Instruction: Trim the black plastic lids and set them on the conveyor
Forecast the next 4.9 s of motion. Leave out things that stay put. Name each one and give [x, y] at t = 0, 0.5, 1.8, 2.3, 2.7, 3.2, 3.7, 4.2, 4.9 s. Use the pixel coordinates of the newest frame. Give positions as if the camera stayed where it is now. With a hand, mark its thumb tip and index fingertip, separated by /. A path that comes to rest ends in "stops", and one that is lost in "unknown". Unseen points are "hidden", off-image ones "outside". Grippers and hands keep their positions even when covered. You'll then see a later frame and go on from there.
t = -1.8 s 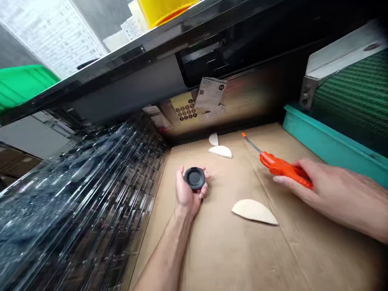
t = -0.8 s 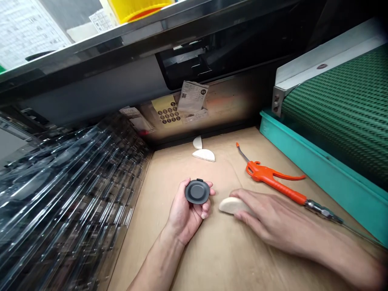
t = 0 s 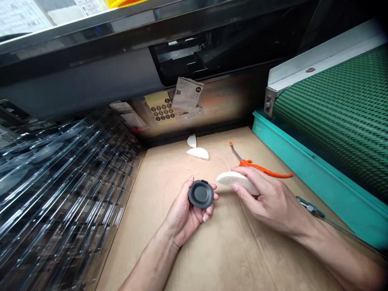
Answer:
white half-moon sponge: [235, 180] [237, 184] [234, 191] stops
black plastic lid: [201, 194] [202, 188] [197, 182] [203, 184] [207, 188] [208, 189] [209, 188] [206, 188] [203, 185]
left hand: [195, 178]/[215, 187] [195, 178]/[205, 180] [190, 176]/[201, 177] [211, 190]/[195, 171] [215, 197]/[194, 171] [214, 198]/[196, 171] [215, 199]/[195, 172] [211, 198]/[201, 170] [208, 192]/[202, 173]
right hand: [238, 185]/[231, 173] [237, 186]/[230, 175] [235, 193]/[231, 184] [235, 193]/[233, 188] [235, 193]/[236, 190] [235, 194]/[235, 189] stops

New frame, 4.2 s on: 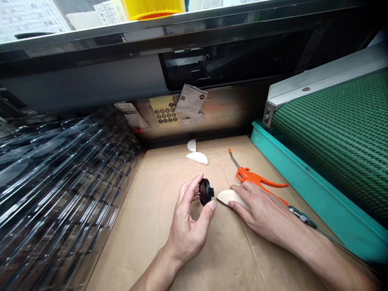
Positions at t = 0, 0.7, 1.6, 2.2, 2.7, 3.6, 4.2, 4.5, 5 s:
black plastic lid: [206, 192] [203, 190] [193, 187] [186, 186] [185, 185] [189, 186] [194, 188] [196, 188] [181, 185]
left hand: [210, 203]/[201, 175] [208, 197]/[202, 178] [180, 179]/[203, 178] [177, 182]/[199, 180] [173, 181]/[197, 180] [174, 179]/[200, 180] [183, 184]/[192, 174] [189, 196]/[188, 172] [169, 183]/[182, 169]

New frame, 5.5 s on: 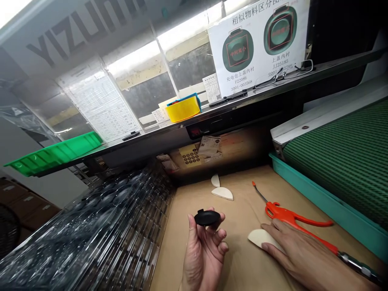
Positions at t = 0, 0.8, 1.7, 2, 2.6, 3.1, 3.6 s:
left hand: [196, 215]/[212, 210] [194, 215]/[214, 214] [196, 214]/[218, 216] stops
right hand: [265, 240]/[260, 233] [266, 241]/[262, 236] [265, 240]/[263, 236] stops

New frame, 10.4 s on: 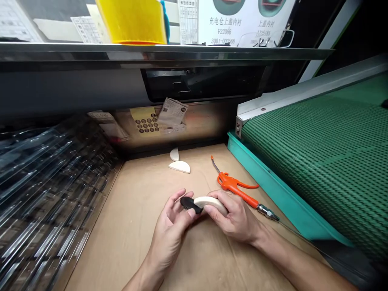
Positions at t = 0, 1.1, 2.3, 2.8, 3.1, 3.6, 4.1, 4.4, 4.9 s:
white half-moon sponge: [210, 203] [202, 226] [210, 204] [210, 205] [209, 206] [207, 213] [208, 220] [205, 219] [200, 226]
black plastic lid: [190, 205] [184, 216] [186, 216] [188, 208] [186, 211] [185, 215] stops
left hand: [193, 206]/[184, 191] [171, 207]/[185, 202] [173, 205]/[188, 201] [175, 198]/[188, 200] [177, 200]/[191, 201] [182, 199]/[198, 206] [183, 199]/[198, 206] [180, 199]/[195, 204] [174, 204]/[185, 201]
right hand: [209, 208]/[206, 203] [202, 225]/[193, 215] [208, 207]/[204, 198] [207, 206]/[204, 197] [206, 207]/[204, 198] [206, 216]/[196, 206] [205, 220]/[194, 208] [203, 220]/[194, 210] [197, 230]/[191, 217]

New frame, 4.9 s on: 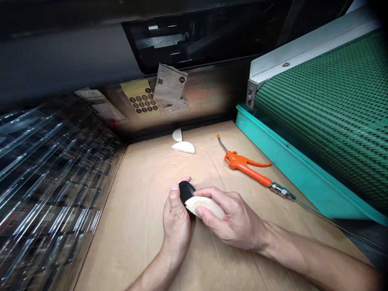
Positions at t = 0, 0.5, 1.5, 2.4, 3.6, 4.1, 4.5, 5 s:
white half-moon sponge: [204, 206] [206, 201] [208, 191] [208, 190] [210, 191] [211, 193] [208, 192] [207, 192]
black plastic lid: [187, 195] [188, 198] [193, 201] [193, 199] [192, 199] [191, 199] [196, 203] [196, 204]
left hand: [176, 184]/[188, 181] [173, 187]/[189, 183] [179, 183]/[201, 193] [179, 182]/[200, 189] [177, 184]/[196, 182] [175, 184]/[193, 183] [184, 183]/[200, 192] [185, 184]/[202, 199]
right hand: [201, 210]/[194, 197] [204, 204]/[197, 195] [206, 193]/[203, 182] [206, 191]/[200, 183] [209, 193]/[201, 185] stops

